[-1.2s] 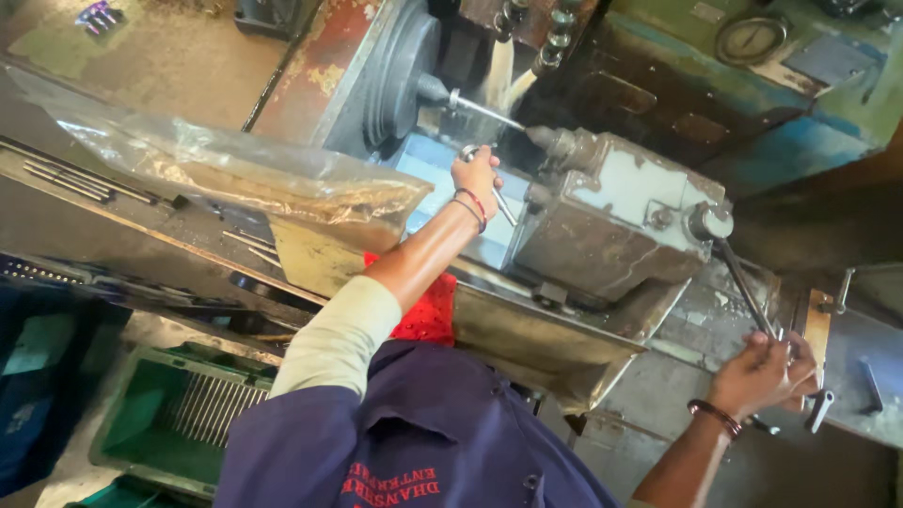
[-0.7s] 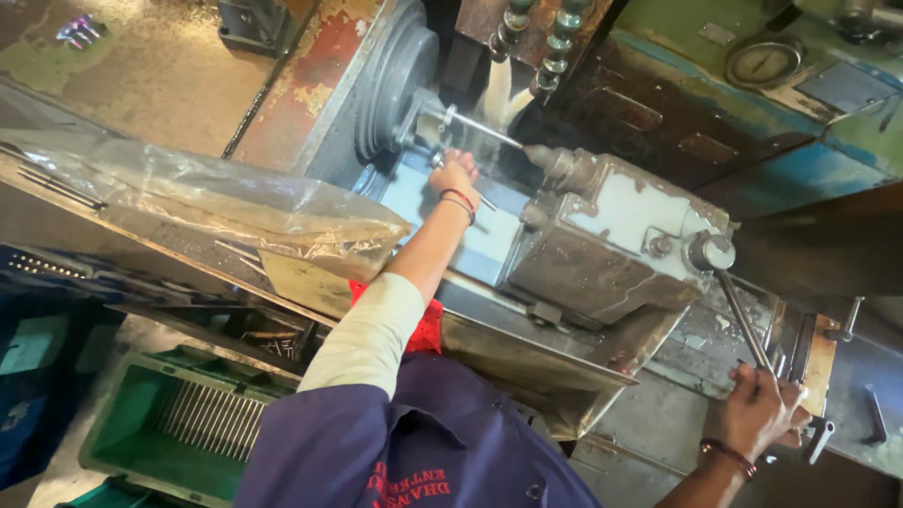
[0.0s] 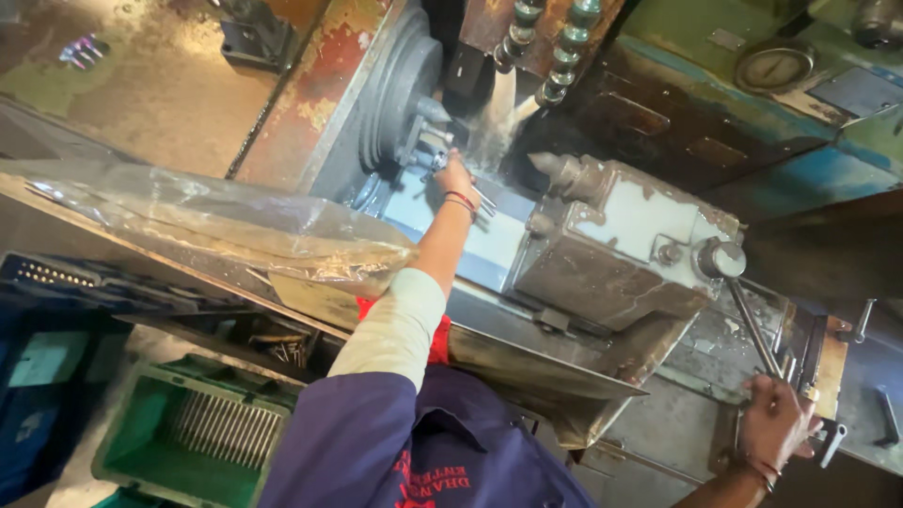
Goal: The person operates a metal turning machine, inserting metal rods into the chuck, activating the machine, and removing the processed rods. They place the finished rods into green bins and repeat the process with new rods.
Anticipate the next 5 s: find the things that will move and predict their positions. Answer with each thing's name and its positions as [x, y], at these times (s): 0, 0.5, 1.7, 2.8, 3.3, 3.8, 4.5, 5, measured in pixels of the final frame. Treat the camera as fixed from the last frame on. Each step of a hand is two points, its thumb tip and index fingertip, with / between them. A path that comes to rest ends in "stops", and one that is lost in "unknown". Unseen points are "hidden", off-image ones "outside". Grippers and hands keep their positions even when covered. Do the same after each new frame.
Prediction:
steel rod: [468, 188] [481, 146] [484, 132] [484, 132] hidden hidden hidden hidden
steel rod: [466, 196] [476, 167] [480, 170] [224, 436] outside outside [176, 502] [240, 464]
metal driving dog clamp: [440, 159] [454, 127] [449, 117] [449, 117] hidden hidden hidden hidden
metal driving dog clamp: [436, 165] [440, 155] [441, 159] [211, 425] [178, 486] [189, 495] [207, 472] [242, 464]
steel tailstock lever: [753, 327] [752, 327] [754, 346] [754, 346] [754, 346] hidden hidden hidden
left hand: [458, 144]/[463, 152] [460, 135]/[464, 133] [458, 144]/[459, 136] [229, 439]/[220, 414] outside/[139, 498] outside outside/[167, 491] [222, 462]/[228, 447]
right hand: [756, 379]/[741, 392] [760, 383]/[752, 384] [815, 478]/[797, 469] [464, 429]/[471, 413] [225, 469]/[220, 474] [221, 478]/[211, 496] [240, 452]/[232, 474] [228, 476]/[245, 463]

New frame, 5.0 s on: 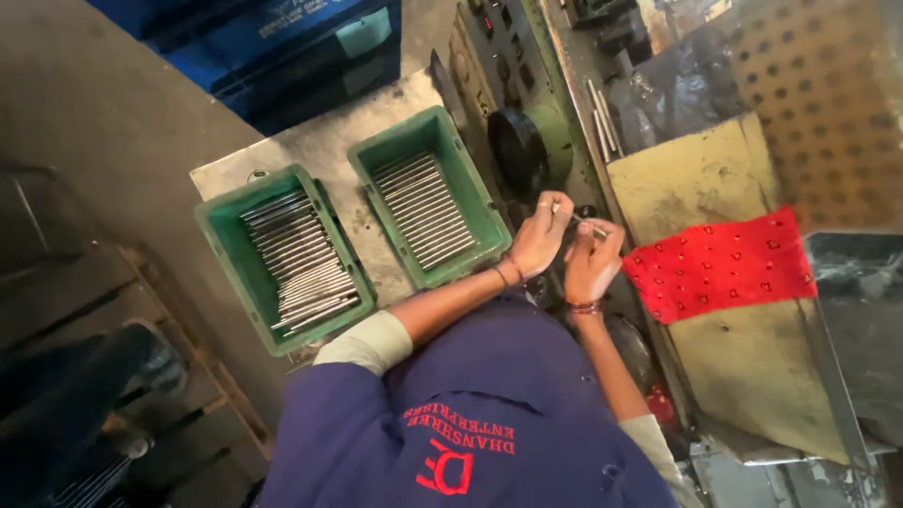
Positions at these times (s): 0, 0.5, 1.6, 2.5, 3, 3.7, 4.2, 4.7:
steel rod: [555, 219] [435, 161] [418, 153] hidden hidden hidden hidden hidden
steel rod: hidden hidden hidden [309, 201] [304, 171] [606, 226] [626, 231] [643, 227]
metal driving dog clamp: [586, 223] [626, 252] [629, 312] [617, 281] [632, 252] [654, 209] [654, 227] [656, 233]
left hand: [568, 207]/[564, 200] [441, 166]/[447, 161] [439, 171]/[436, 135] [330, 200]/[326, 188] [305, 156]/[303, 144] [649, 203]/[661, 193] [642, 217]/[653, 202] [648, 228]/[662, 212]
right hand: [589, 221]/[591, 225] [634, 258]/[638, 265] [627, 301]/[630, 307] [628, 285]/[632, 292] [648, 263]/[652, 270] [670, 244]/[671, 244] [674, 271]/[675, 258] [689, 251]/[654, 251]

